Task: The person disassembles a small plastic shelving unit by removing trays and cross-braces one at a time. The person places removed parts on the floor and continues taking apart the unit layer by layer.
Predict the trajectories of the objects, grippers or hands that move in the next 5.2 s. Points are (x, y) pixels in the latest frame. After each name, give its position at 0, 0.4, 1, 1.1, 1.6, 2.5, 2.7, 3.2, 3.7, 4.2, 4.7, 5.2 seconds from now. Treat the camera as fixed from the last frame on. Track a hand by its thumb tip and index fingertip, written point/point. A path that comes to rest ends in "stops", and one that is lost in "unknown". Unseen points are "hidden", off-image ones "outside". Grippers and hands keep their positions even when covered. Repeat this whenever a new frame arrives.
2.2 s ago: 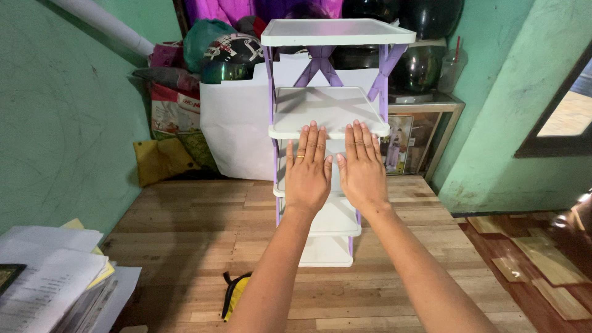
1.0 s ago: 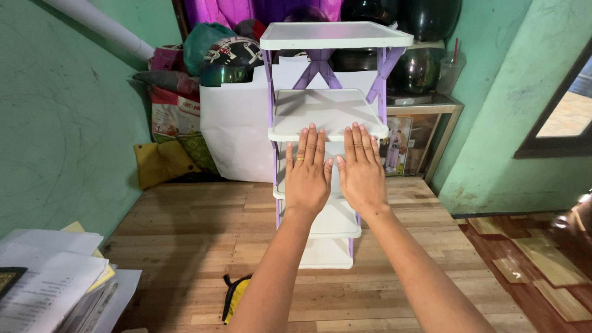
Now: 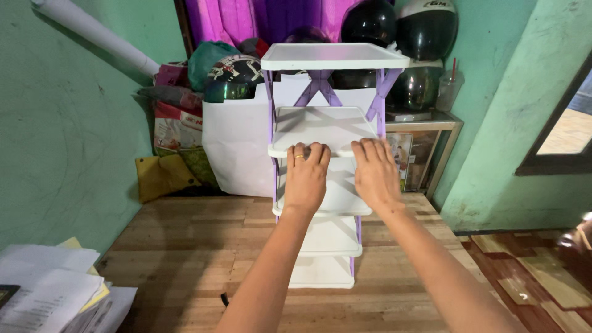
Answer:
white and purple plastic shelving unit: (333, 171) (333, 170) (324, 184) (322, 186) (324, 182) (341, 181) (340, 183) (342, 183) (343, 176) (339, 176) stops
white square plastic tray: (331, 56) (330, 55) (329, 57) (331, 58) (330, 54) (351, 49) (354, 51) (355, 49) (356, 43) (353, 42) (351, 48) (353, 48)
left hand: (316, 169)/(321, 145) (312, 160)/(317, 148) (289, 160)/(298, 147) (283, 160)/(294, 144) (354, 164)/(342, 149) (311, 160)/(317, 152) (300, 159)/(309, 153) (301, 156)/(307, 151) (309, 78)/(320, 86) (295, 62)/(316, 67) (296, 54)/(317, 67) (296, 52)/(312, 71)
right hand: (361, 167)/(355, 143) (371, 157)/(360, 141) (351, 170)/(351, 163) (344, 174)/(347, 169) (402, 121)/(398, 119) (369, 143)/(378, 136) (363, 147)/(372, 144) (366, 141)/(370, 137) (388, 55)/(358, 65) (384, 54)/(359, 66) stops

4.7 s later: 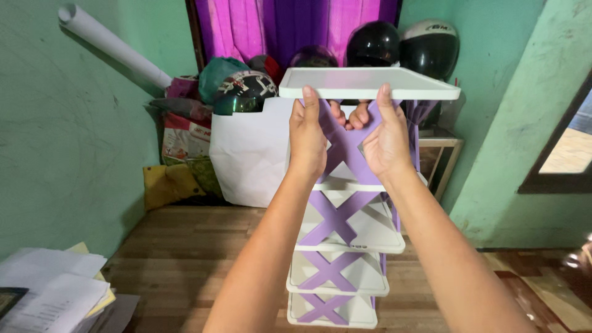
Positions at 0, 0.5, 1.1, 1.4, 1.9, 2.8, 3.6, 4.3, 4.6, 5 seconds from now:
left hand: (305, 86)/(325, 98) (305, 86)/(320, 102) (305, 85)/(321, 102) (306, 81)/(322, 100) (309, 80)/(327, 98) (326, 105)/(324, 108) (369, 160)/(315, 129) (316, 154)/(279, 124) (304, 151)/(275, 126) (374, 173)/(354, 143)
right hand: (390, 85)/(365, 98) (390, 85)/(363, 100) (391, 84)/(364, 101) (391, 83)/(364, 99) (393, 80)/(364, 96) (402, 111)/(388, 105) (407, 167)/(405, 149) (392, 181)/(397, 167) (387, 185)/(391, 172) (405, 152)/(406, 143)

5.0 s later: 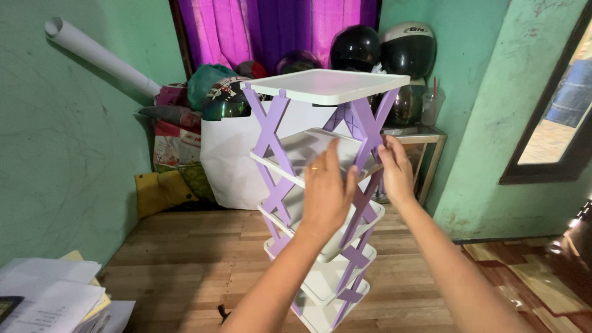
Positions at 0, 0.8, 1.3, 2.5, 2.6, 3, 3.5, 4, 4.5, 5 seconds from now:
white and purple plastic shelving unit: (322, 203) (334, 200) (326, 196) (325, 194) (326, 195) (326, 197) stops
left hand: (352, 168)/(332, 140) (312, 175)/(320, 168) (304, 165)/(304, 162) (294, 80)/(307, 92) (293, 80)/(306, 93) (293, 81)/(306, 95) (294, 78)/(304, 95) (292, 77)/(304, 100) (288, 76)/(302, 95) (293, 77)/(308, 88)
right hand: (383, 148)/(384, 139) (362, 157)/(368, 158) (351, 156)/(353, 156) (374, 77)/(351, 93) (373, 77)/(351, 92) (374, 78)/(349, 91) (375, 77)/(347, 92) (375, 79)/(343, 89) (380, 79)/(351, 86) (387, 73)/(358, 87)

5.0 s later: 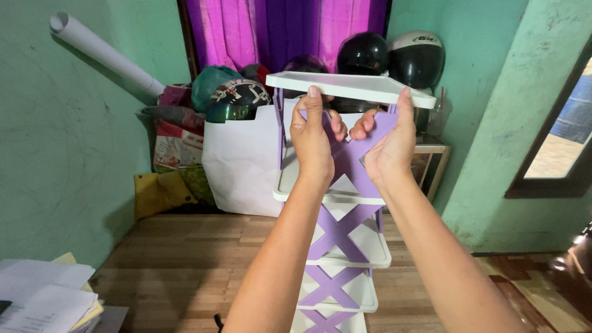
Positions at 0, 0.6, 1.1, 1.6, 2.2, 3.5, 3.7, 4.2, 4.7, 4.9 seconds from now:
white and purple plastic shelving unit: (340, 222) (339, 217) (338, 215) (333, 214) (337, 217) (341, 210) (336, 209) (334, 210) (336, 212) (338, 214)
left hand: (311, 88)/(326, 101) (320, 105)/(325, 116) (358, 161)/(316, 145) (382, 183)/(322, 155) (331, 181)/(294, 148) (327, 186)/(333, 175) (319, 184)/(323, 174) (304, 104)/(317, 110) (318, 87)/(342, 96) (323, 89)/(341, 102)
right hand: (413, 89)/(379, 101) (409, 130)/(389, 130) (398, 169)/(400, 152) (387, 176)/(390, 150) (375, 185)/(395, 165) (375, 169)/(382, 159) (367, 171)/(375, 163) (412, 100)/(384, 105) (418, 91)/(389, 104) (416, 92)/(385, 108)

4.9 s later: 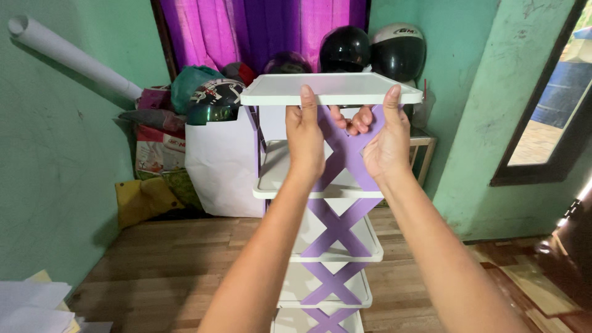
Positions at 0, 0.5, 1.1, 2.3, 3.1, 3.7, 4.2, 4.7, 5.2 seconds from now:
white and purple plastic shelving unit: (328, 216) (336, 217) (333, 217) (323, 213) (316, 214) stops
white square plastic tray: (328, 88) (330, 88) (327, 74) (286, 38) (193, 210) (174, 278) (199, 280) (213, 286) (204, 289)
left hand: (304, 86)/(325, 99) (300, 86)/(318, 104) (304, 80)/(322, 89) (228, 58)/(230, 58) (92, 239)/(116, 219) (127, 304)/(140, 311) (160, 310)/(164, 302) (179, 309)/(182, 302) (170, 323)/(168, 316)
right hand: (402, 86)/(371, 103) (404, 87)/(372, 106) (399, 83)/(368, 98) (380, 98)/(374, 101) (297, 198)/(271, 199) (234, 284)/(236, 275) (271, 283)/(257, 288) (272, 299)/(274, 298) outside/(237, 318)

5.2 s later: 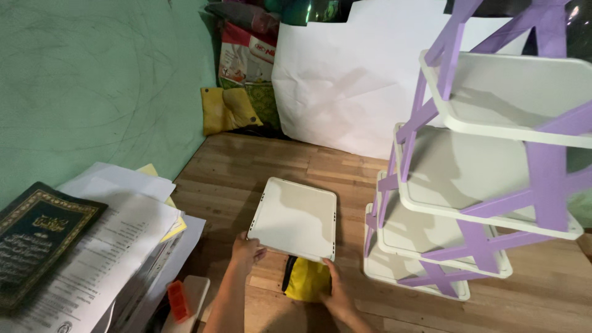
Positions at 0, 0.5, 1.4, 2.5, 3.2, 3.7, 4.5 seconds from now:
white and purple plastic shelving unit: (481, 180) (481, 180) (481, 180) (537, 164) (531, 177) (525, 186) (531, 181)
yellow cloth with black trim: (307, 279) (307, 288) (326, 311) hidden hidden hidden hidden
left hand: (258, 240)/(256, 232) (260, 238)/(255, 236) (282, 274)/(287, 254) (588, 136)/(564, 87) (573, 122)/(531, 117) (571, 129)/(524, 119) (579, 129)/(532, 121)
right hand: (317, 291)/(325, 255) (321, 304)/(318, 281) (357, 298)/(351, 279) outside outside outside outside

